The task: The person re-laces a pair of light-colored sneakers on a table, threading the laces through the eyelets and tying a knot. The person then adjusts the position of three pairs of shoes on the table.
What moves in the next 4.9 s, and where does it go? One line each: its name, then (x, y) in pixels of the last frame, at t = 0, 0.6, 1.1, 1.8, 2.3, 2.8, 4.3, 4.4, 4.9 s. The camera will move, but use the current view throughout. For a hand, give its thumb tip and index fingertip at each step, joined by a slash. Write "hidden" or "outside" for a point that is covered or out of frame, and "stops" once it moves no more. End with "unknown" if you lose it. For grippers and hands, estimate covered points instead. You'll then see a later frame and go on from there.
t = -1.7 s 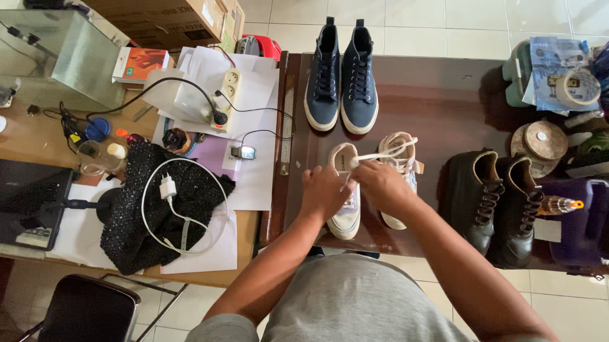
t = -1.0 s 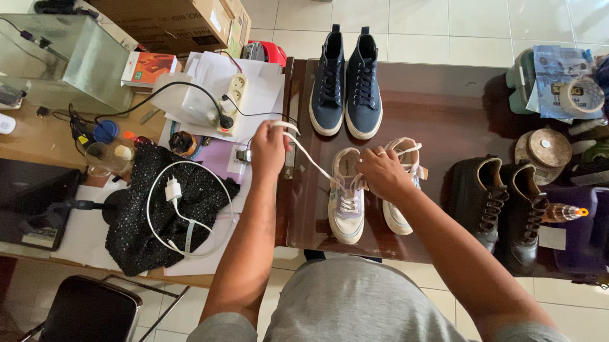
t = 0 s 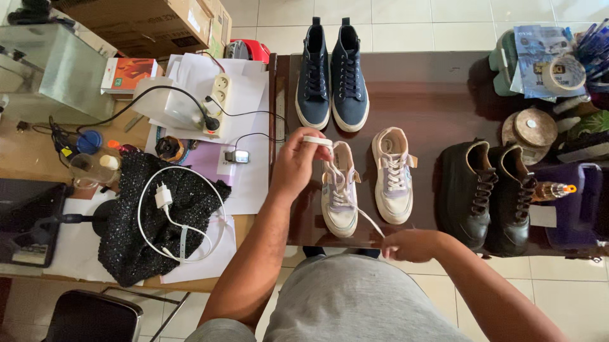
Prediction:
white shoelace: (341, 190) (350, 193) (344, 201) (353, 201) (351, 196) (349, 197) (343, 190) (346, 191) (349, 194)
left hand: (315, 137)/(324, 140) (352, 182)/(342, 183) (323, 215)/(316, 212) (344, 187)/(346, 180) (344, 188)/(347, 180) (345, 187)/(348, 180) (331, 180)/(334, 174) (335, 189)/(339, 176) (344, 189)/(341, 188)
right hand: (390, 255)/(381, 255) (366, 200)/(353, 169) (375, 204)/(373, 200) (358, 191)/(358, 188) (356, 189)/(361, 188) (352, 186)/(358, 181) (346, 186)/(342, 181) (348, 179)/(348, 177) (359, 192)/(357, 181)

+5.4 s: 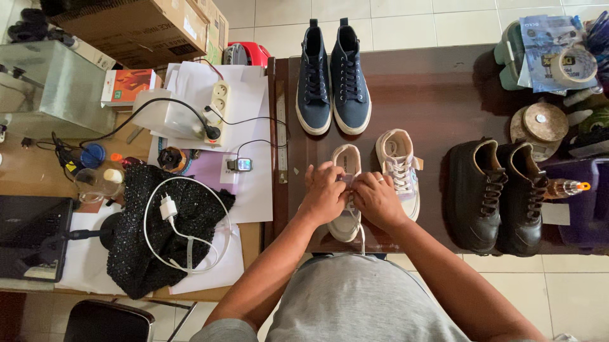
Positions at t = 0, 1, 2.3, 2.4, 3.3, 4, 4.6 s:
white shoelace: (351, 199) (353, 199) (351, 197) (350, 198) (360, 185) (351, 198) (352, 199)
left hand: (346, 196)/(342, 193) (351, 198)/(349, 192) (347, 192)/(344, 191) (348, 196)/(346, 196) (335, 187)/(332, 176) (341, 210)/(339, 204) (361, 228)/(364, 210)
right hand: (355, 196)/(354, 187) (365, 193)/(360, 184) (364, 182)/(354, 175) (364, 182)/(354, 176) (429, 124)/(418, 132) (363, 218)/(370, 216) (367, 227)/(367, 224)

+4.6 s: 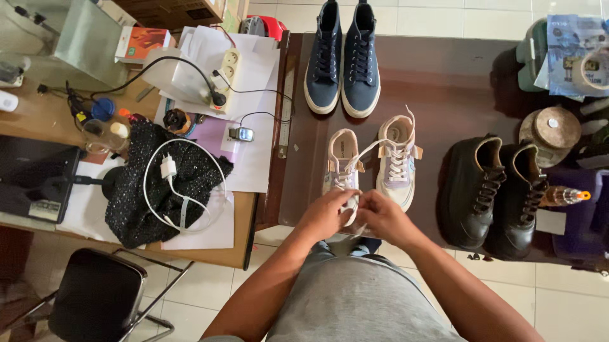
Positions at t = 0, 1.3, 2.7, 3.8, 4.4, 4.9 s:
white and lilac sneaker: (342, 178) (341, 183) (331, 167) (335, 169) (339, 178) (339, 179)
white shoelace: (346, 182) (358, 196) (342, 165) stops
left hand: (352, 211)/(357, 193) (338, 177)/(330, 162) (330, 175)/(329, 167) (329, 175)/(330, 170) (326, 173)/(331, 167) (324, 171)/(328, 172)
right hand: (358, 211)/(359, 209) (420, 182)/(410, 185) (338, 179)/(343, 179) (333, 177)/(336, 175) (340, 176)/(341, 172) (396, 136)/(394, 123)

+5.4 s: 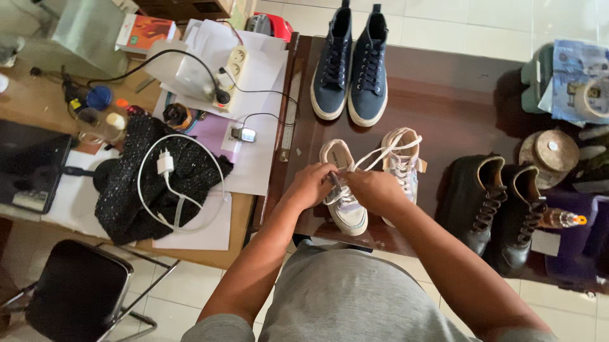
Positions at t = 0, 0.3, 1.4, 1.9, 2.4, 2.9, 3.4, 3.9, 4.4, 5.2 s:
white shoelace: (351, 174) (347, 177) (356, 169) (350, 169) (353, 171) (353, 172) (349, 177) (349, 178) (345, 179) (334, 184)
left hand: (332, 181)/(335, 172) (328, 179)/(333, 176) (343, 190)/(342, 181) (330, 192)/(333, 183) (342, 195)/(339, 189) (336, 187)/(338, 177) (331, 187)/(335, 174) (332, 183)/(338, 173) (340, 160)/(345, 155) (282, 153)/(287, 161)
right hand: (357, 185)/(347, 174) (350, 178)/(350, 172) (362, 191)/(348, 175) (365, 186)/(356, 177) (357, 182)/(353, 173) (358, 187)/(355, 178) (340, 182)/(343, 182) (347, 174)/(344, 176) (352, 164)/(345, 152) (358, 162)/(364, 161)

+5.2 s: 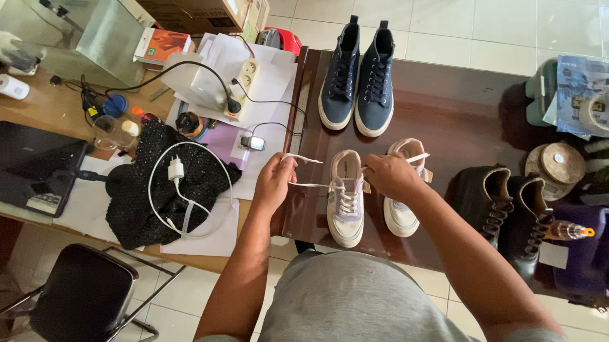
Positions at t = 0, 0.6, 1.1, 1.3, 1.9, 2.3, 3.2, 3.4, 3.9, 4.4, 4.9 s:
white shoelace: (341, 190) (348, 200) (359, 202) (361, 206) (365, 204) (366, 204) (363, 207) (363, 207) (361, 207) (359, 205) (354, 195)
left hand: (290, 159)/(295, 167) (323, 180)/(325, 186) (363, 228)/(358, 225) (356, 184)/(350, 181) (361, 188)/(364, 176) (369, 187)/(364, 177) (356, 192)/(357, 176) (356, 194)/(359, 177) (353, 189)/(359, 179) (354, 189)/(353, 183) (319, 153)/(324, 158)
right hand: (364, 169)/(370, 168) (378, 234)/(374, 230) (377, 197)/(371, 198) (383, 194)/(379, 187) (383, 192)/(370, 191) (372, 181)/(363, 181) (364, 194)/(368, 195) (362, 192)/(367, 193) (362, 193)/(364, 197) (364, 192)/(361, 180) (362, 182)/(360, 179)

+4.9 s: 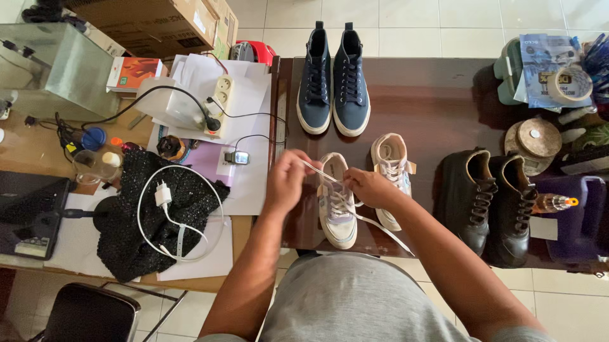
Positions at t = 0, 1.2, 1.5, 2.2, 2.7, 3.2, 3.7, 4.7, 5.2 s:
left hand: (300, 159)/(306, 164) (339, 201)/(341, 188) (336, 199)/(336, 188) (339, 199)/(337, 190) (340, 200)/(340, 187) (339, 201)/(341, 187) (339, 198)/(339, 190) (342, 171)/(342, 168) (333, 154)/(333, 152)
right hand: (348, 181)/(346, 179) (348, 193)/(343, 185) (345, 196)/(343, 189) (353, 192)/(355, 186) (350, 190)/(350, 193) (354, 186)/(354, 184) (352, 187)/(349, 190) (354, 183)/(348, 190) (348, 191)/(344, 170)

